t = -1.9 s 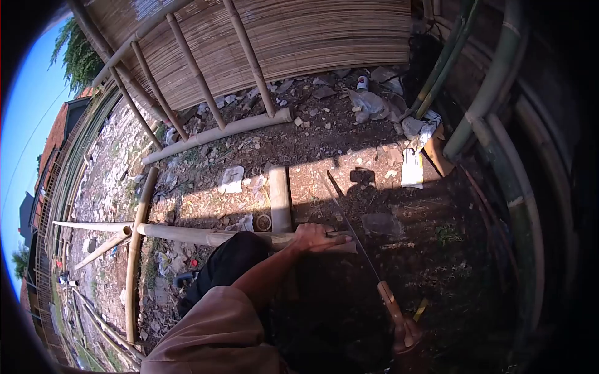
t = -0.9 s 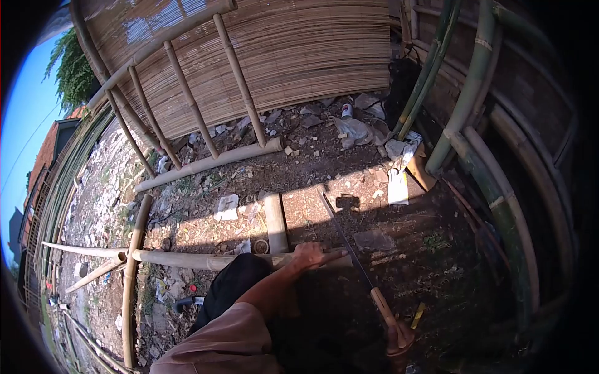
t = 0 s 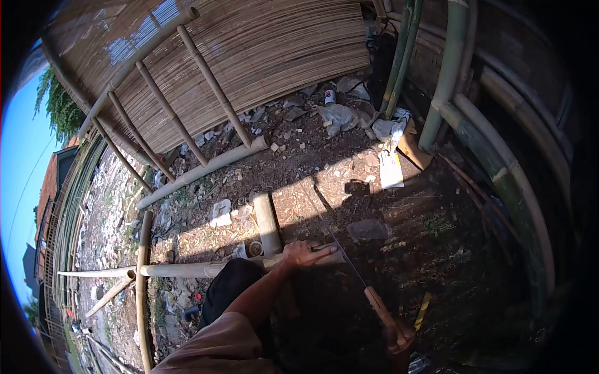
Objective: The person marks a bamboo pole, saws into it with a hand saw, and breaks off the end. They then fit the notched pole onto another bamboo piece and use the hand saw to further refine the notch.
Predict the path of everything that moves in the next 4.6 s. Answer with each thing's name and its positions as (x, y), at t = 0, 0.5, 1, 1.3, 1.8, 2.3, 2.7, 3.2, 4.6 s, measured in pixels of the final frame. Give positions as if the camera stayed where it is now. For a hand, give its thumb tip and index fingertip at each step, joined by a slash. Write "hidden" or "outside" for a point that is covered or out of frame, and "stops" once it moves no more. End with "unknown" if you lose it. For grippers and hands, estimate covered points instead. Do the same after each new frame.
long notched bamboo pole: (223, 269) (223, 269) (215, 269) (211, 269) (211, 268) (212, 270) (213, 269) (216, 268) (257, 262)
left hand: (333, 258)/(326, 247) (336, 256)/(319, 246) (331, 254)/(313, 245) (328, 259)/(316, 250) (326, 251)/(312, 250) (326, 252)/(313, 252) (328, 250)/(312, 253) (325, 251)/(328, 245) (330, 249)/(319, 248)
right hand: (389, 326)/(390, 327) (390, 326)/(390, 326) (382, 329)/(390, 328) (380, 330)/(380, 331) (377, 330)/(380, 330) (391, 328)/(391, 325) (390, 329)/(394, 325) (383, 334)/(388, 326) (391, 334)/(387, 336)

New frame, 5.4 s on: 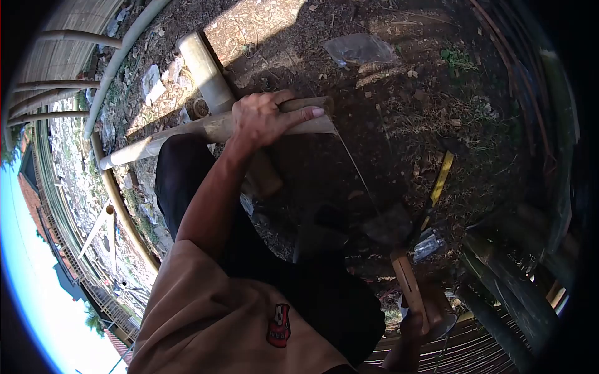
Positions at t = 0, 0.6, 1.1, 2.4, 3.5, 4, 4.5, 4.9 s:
hand saw with wooden handle: (382, 217) (388, 233) (379, 205) (380, 171) (369, 150) (467, 127) (381, 111) (306, 88)
long notched bamboo pole: (208, 128) (216, 127) (213, 126) (214, 121) (208, 118) (202, 135) (190, 154) (170, 158)
left hand: (317, 116)/(290, 102) (317, 105)/(291, 96) (311, 103)/(290, 97) (291, 127)/(280, 93) (291, 120)/(273, 89) (291, 126)/(272, 95) (279, 179)/(260, 117) (184, 172)/(178, 138)
right hand: (410, 311)/(413, 293) (414, 311)/(415, 292) (418, 302)/(417, 284) (429, 267)/(423, 246) (410, 245)/(404, 224) (435, 193)/(448, 193) (342, 170)/(369, 134) (265, 157)/(260, 102)

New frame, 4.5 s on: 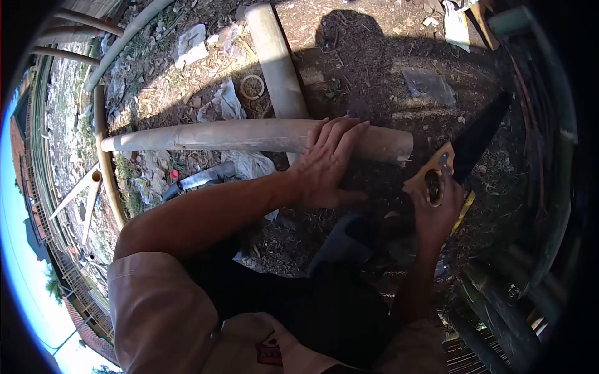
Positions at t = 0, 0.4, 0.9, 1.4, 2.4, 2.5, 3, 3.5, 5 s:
hand saw with wooden handle: (461, 152) (451, 137) stops
long notched bamboo pole: (257, 135) (204, 133) (225, 100) (238, 92) (181, 110) (179, 113) (216, 102) (244, 107) (226, 109)
short bamboo piece: (288, 103) (288, 103) (288, 103) (422, 129) (452, 107) (449, 103) (429, 114) (405, 99) (408, 95)
left hand: (358, 189)/(364, 122) (222, 153)/(227, 112) (209, 120)/(206, 91) (205, 113)/(195, 82) (217, 113)/(208, 89) (217, 113)/(208, 89) (217, 113)/(209, 88) (222, 123)/(216, 96) (219, 125)/(216, 97)
right hand: (405, 192)/(439, 166) (334, 161)/(354, 105) (266, 152)/(305, 113) (376, 187)/(427, 170) (435, 174)/(453, 149) (433, 172)/(448, 151) (398, 169)/(428, 141) (350, 130)/(383, 97) (335, 117)/(358, 92)

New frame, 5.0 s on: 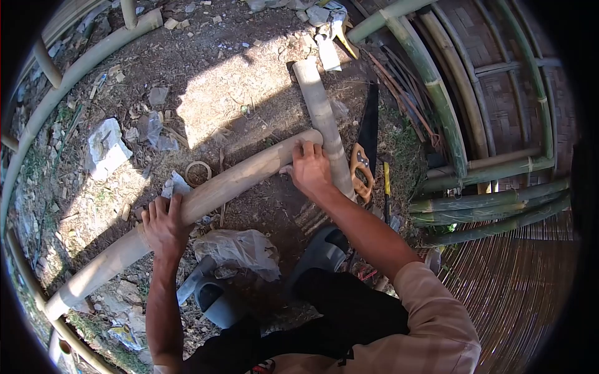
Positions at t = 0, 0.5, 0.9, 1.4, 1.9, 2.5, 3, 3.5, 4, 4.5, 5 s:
long notched bamboo pole: (192, 205) (189, 208) (186, 209) (150, 232) (147, 242) (170, 225) (198, 209) stops
left hand: (188, 224)/(178, 196) (189, 225)/(178, 196) (189, 226)/(178, 196) (182, 227)/(169, 206) (186, 233)/(175, 219) (186, 228)/(174, 207) stops
right hand: (287, 169)/(298, 142) (284, 169)/(298, 142) (286, 169)/(298, 141) (293, 163)/(299, 141) (287, 181)/(274, 149) (276, 179)/(271, 154) stops

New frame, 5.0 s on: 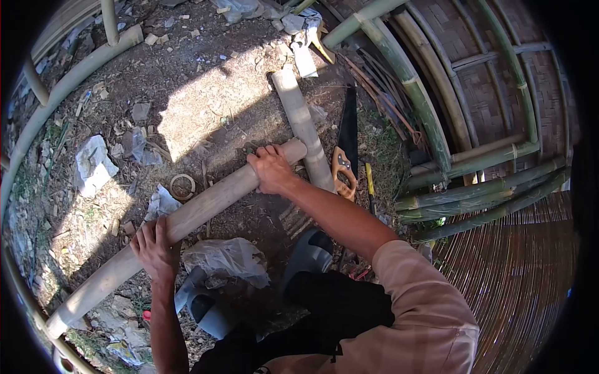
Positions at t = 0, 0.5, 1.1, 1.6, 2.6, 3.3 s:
long notched bamboo pole: (183, 221) (181, 221) (241, 240) (287, 208) (294, 52) (290, 49)
left hand: (175, 242)/(161, 216) (174, 241)/(161, 216) (154, 303)/(132, 240) (224, 263)/(210, 235) (245, 124)/(238, 78) (221, 119)/(231, 61)
right hand: (259, 187)/(252, 161) (256, 197)/(244, 158) (278, 233)/(255, 213) (381, 174)/(399, 158) (325, 24)/(330, 32) (319, 20)/(318, 33)

